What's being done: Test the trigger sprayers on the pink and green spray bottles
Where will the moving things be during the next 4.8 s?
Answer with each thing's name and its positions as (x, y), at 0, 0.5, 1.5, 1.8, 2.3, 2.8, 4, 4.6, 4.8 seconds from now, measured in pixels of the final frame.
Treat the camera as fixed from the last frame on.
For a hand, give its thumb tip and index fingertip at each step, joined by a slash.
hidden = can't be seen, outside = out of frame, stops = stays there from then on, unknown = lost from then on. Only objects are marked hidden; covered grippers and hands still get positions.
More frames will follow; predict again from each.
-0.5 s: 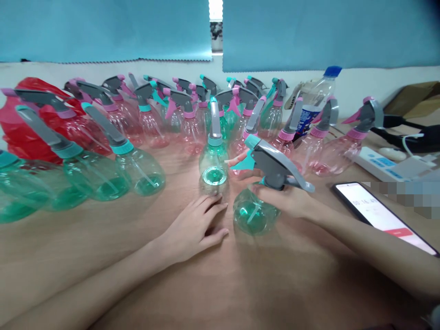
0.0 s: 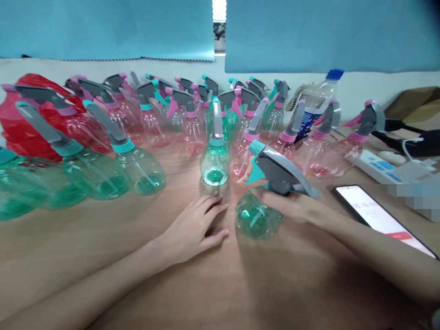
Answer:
green spray bottle: hidden hidden (265, 206) (265, 206) (264, 207) (265, 208) (267, 216) stops
left hand: (227, 233)/(228, 207) (227, 233)/(229, 208) (228, 233)/(229, 208) (228, 234)/(229, 208) (228, 233)/(229, 208) (228, 233)/(229, 207) (227, 233)/(229, 208) (228, 235)/(228, 210) (218, 238)/(220, 215)

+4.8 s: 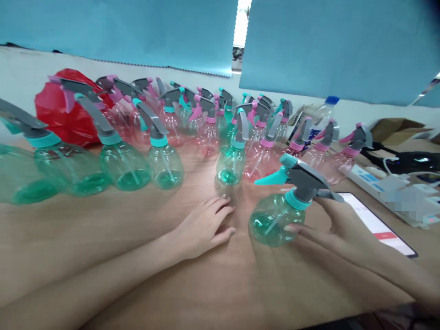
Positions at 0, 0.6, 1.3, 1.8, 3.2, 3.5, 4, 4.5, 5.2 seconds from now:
green spray bottle: (286, 207) (207, 171) (200, 155) stops
green spray bottle: (234, 155) (234, 155) (234, 155) (234, 155) (274, 202) (289, 201) (284, 194) (279, 191) (276, 189)
left hand: (235, 230)/(235, 210) (193, 230)/(198, 229) (195, 230)/(201, 228) (192, 229)/(199, 227) (274, 242)/(260, 193) (294, 238)/(278, 191) (291, 239)/(265, 186) (241, 233)/(239, 204) (239, 234)/(237, 209)
right hand: (288, 224)/(287, 191) (200, 181)/(214, 162) (194, 160)/(203, 142) (240, 162)/(244, 160) (276, 229)/(273, 192) (283, 195)/(289, 172) (279, 184)/(273, 162) (273, 184)/(255, 156) (268, 181)/(260, 168)

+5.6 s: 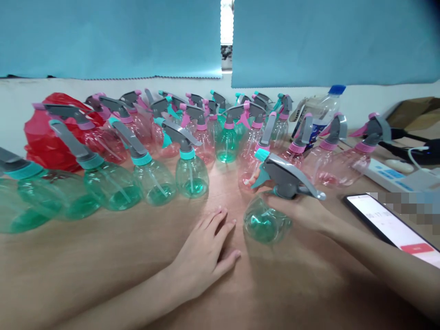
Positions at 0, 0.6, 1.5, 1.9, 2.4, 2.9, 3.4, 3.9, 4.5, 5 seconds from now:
right hand: (263, 198)/(253, 187) (263, 198)/(245, 165) (259, 196)/(246, 171) (261, 196)/(245, 172) (265, 196)/(245, 171) (263, 194)/(260, 190) (262, 194)/(250, 183) (263, 196)/(240, 172) (259, 193)/(244, 170) (252, 190)/(255, 186)

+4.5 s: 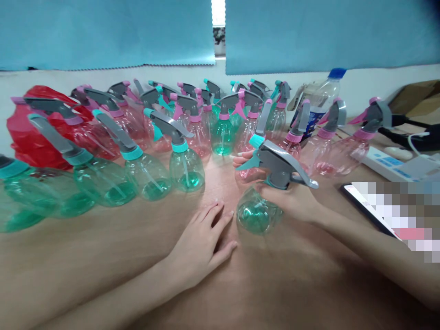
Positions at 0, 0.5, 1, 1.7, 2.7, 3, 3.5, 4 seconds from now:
right hand: (253, 184)/(237, 161) (246, 182)/(249, 178) (244, 188)/(244, 184) (250, 186)/(247, 180) (254, 185)/(250, 180) (254, 188)/(237, 168) (250, 187)/(232, 154) (250, 186)/(234, 163)

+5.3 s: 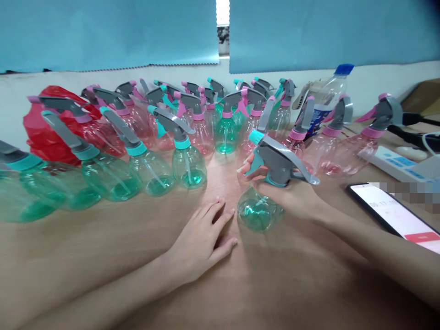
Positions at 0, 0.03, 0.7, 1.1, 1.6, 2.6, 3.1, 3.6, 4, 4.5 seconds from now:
right hand: (252, 183)/(241, 168) (252, 183)/(242, 169) (252, 180)/(235, 158) (248, 179)/(234, 160) (248, 182)/(231, 157) (251, 183)/(245, 170) (252, 182)/(247, 170) (254, 182)/(253, 171) (245, 181)/(242, 168) (255, 210)/(263, 172)

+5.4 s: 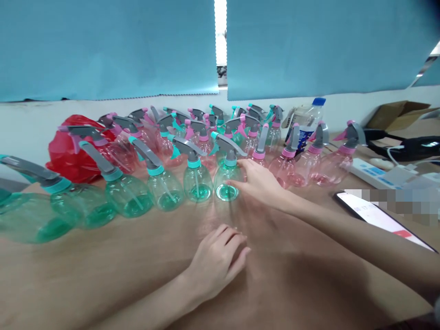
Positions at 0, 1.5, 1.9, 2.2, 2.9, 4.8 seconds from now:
pink spray bottle: (258, 159) (259, 163) (259, 163) (258, 163) (271, 176) (297, 211)
left hand: (247, 248)/(249, 245) (234, 224)/(235, 221) (237, 204)/(237, 198) (236, 201)/(236, 195) (247, 209)/(244, 201) (240, 240)/(239, 219)
right hand: (227, 181)/(234, 165) (251, 170)/(262, 163) (252, 170)/(261, 163) (251, 170)/(260, 163) (267, 185)/(268, 168) (284, 203)/(274, 196)

